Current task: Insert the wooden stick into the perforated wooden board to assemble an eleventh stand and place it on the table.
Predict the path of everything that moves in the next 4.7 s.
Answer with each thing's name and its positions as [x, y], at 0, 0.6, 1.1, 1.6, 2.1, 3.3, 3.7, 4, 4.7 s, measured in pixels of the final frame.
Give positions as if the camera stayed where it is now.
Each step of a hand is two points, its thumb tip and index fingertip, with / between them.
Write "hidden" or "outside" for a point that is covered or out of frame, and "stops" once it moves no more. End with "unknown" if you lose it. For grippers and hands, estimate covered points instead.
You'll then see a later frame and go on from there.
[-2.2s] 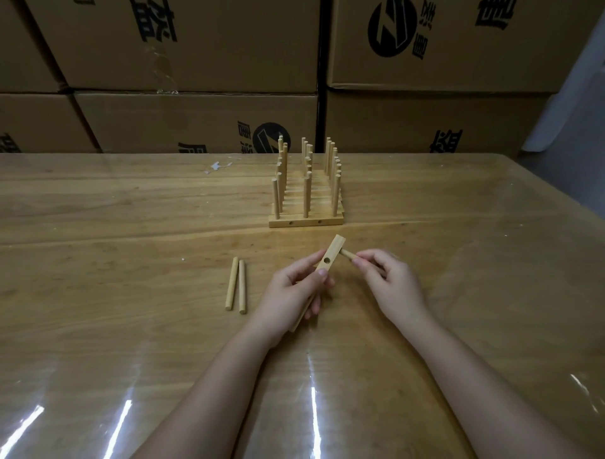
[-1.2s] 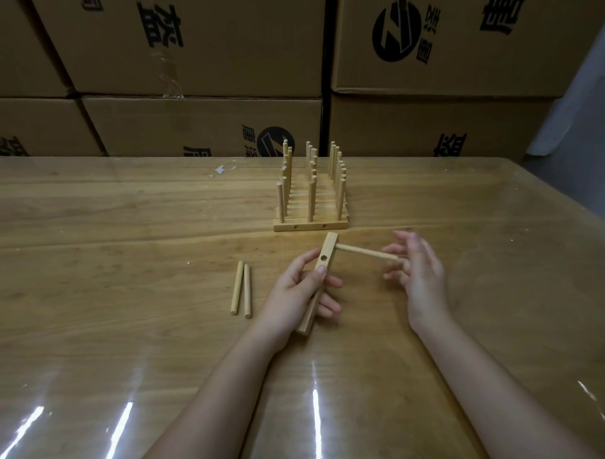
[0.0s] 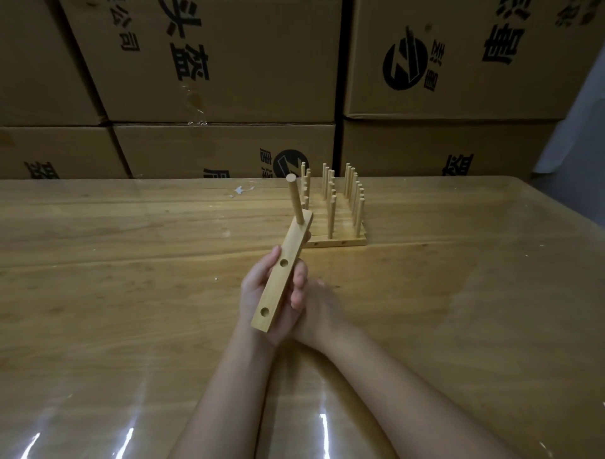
perforated wooden board: [283, 271] [303, 283] [319, 292] [332, 298] [332, 299] [334, 300] [344, 298] [345, 296] [347, 289]
wooden stick: [296, 199] [312, 225] [336, 236] [346, 241] [347, 242] [352, 242] [365, 241] [368, 239] [357, 236]
wooden stick: [325, 297] [375, 293] [402, 270] [403, 267] [408, 269] [384, 280] [376, 283] [378, 281] [381, 282]
wooden stick: [306, 299] [370, 296] [378, 313] stops
left hand: [288, 247]/[314, 241] [301, 262]/[314, 269] [315, 267]/[331, 275] [328, 274]/[339, 277] [329, 275]/[340, 279] [331, 275]/[343, 279] [344, 278]/[351, 268] [345, 282]/[348, 261] [347, 297]/[353, 279]
right hand: [272, 301]/[267, 283] [368, 301]/[371, 283] [398, 271]/[388, 263] [401, 268]/[388, 267] [397, 274]/[398, 263] [374, 289]/[367, 272] [378, 283]/[361, 266] [377, 282]/[362, 259] [378, 279]/[363, 275]

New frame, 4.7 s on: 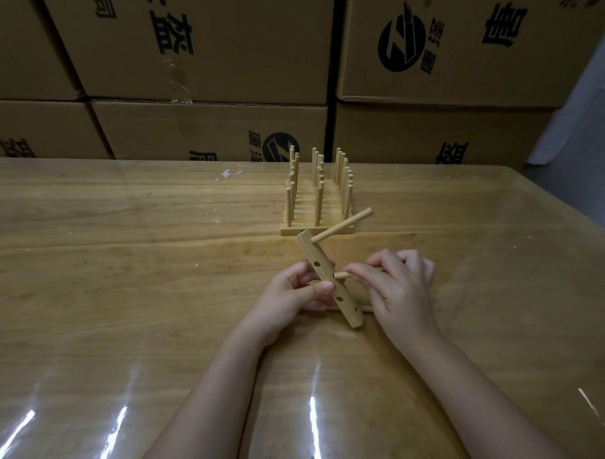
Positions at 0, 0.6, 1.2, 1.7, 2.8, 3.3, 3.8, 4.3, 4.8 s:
perforated wooden board: [330, 278] [330, 280] [330, 280] [329, 281] [329, 282] [330, 284] [331, 285] [304, 261] [292, 255]
wooden stick: [342, 224] [352, 226] [349, 224] [347, 224] [337, 220] [340, 225] [343, 226] [297, 204] [278, 200]
wooden stick: [363, 272] [365, 271] [362, 270] [360, 268] [362, 259] [363, 262] [365, 264] [322, 225] [303, 217]
wooden stick: [364, 308] [364, 308] [364, 308] [364, 308] [364, 308] [364, 308] [364, 308] [364, 308] [351, 279]
left hand: [330, 287]/[336, 268] [332, 287]/[340, 269] [331, 286]/[338, 274] [331, 286]/[338, 276] [330, 284]/[336, 270] [329, 288]/[334, 273] [331, 288]/[337, 274] [304, 259]/[316, 255] [292, 253]/[305, 247]
right hand: [361, 269]/[347, 264] [363, 267]/[350, 265] [357, 269]/[345, 265] [356, 271]/[344, 267] [365, 240]/[352, 256] [369, 244]/[354, 261] [370, 246]/[354, 262] [354, 273]/[353, 274] [348, 280]/[346, 280]

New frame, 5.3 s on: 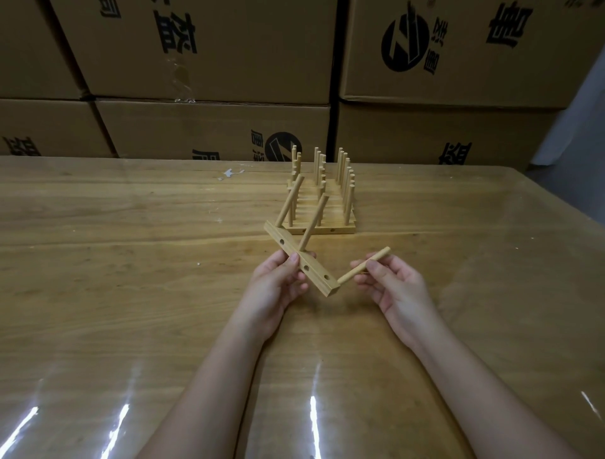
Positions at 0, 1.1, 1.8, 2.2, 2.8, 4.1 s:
wooden stick: [289, 201] [289, 199] [299, 205] [304, 208] [303, 208] [313, 206]
wooden stick: [313, 222] [317, 224] [325, 236] [329, 240] [328, 239] [336, 241]
wooden stick: [363, 266] [357, 265] [356, 271] [354, 272] [350, 275] [353, 279]
right hand: [369, 265]/[362, 256] [367, 267]/[363, 257] [359, 269]/[358, 262] [358, 269]/[356, 263] [355, 273]/[352, 267] [361, 267]/[355, 267]

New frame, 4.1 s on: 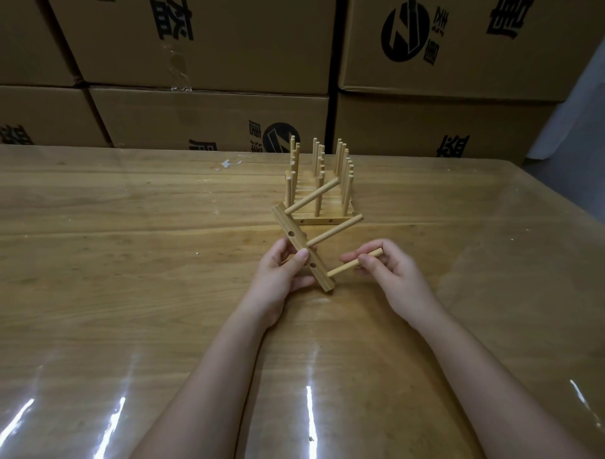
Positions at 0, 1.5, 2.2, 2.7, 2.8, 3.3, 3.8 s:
perforated wooden board: [303, 247] [302, 249] [333, 258] [326, 268] [326, 264] [321, 232] [318, 228]
wooden stick: [312, 196] [287, 195] [299, 222] [292, 242] [292, 238] [291, 208] [288, 204]
wooden stick: [335, 231] [322, 216] [335, 224] [330, 243] [329, 240] [322, 208] [318, 205]
wooden stick: [354, 263] [354, 237] [369, 227] [367, 245] [365, 241] [353, 210] [349, 205]
left hand: [307, 251]/[311, 239] [303, 248]/[304, 241] [289, 257]/[286, 241] [287, 265]/[284, 249] [286, 261]/[281, 247] [286, 231]/[281, 236] [283, 226]/[278, 233]
right hand: [359, 256]/[354, 256] [332, 271]/[340, 254] [369, 263]/[369, 251] [364, 269]/[364, 263] [363, 265]/[362, 258] [353, 230]/[357, 225] [358, 225]/[352, 217]

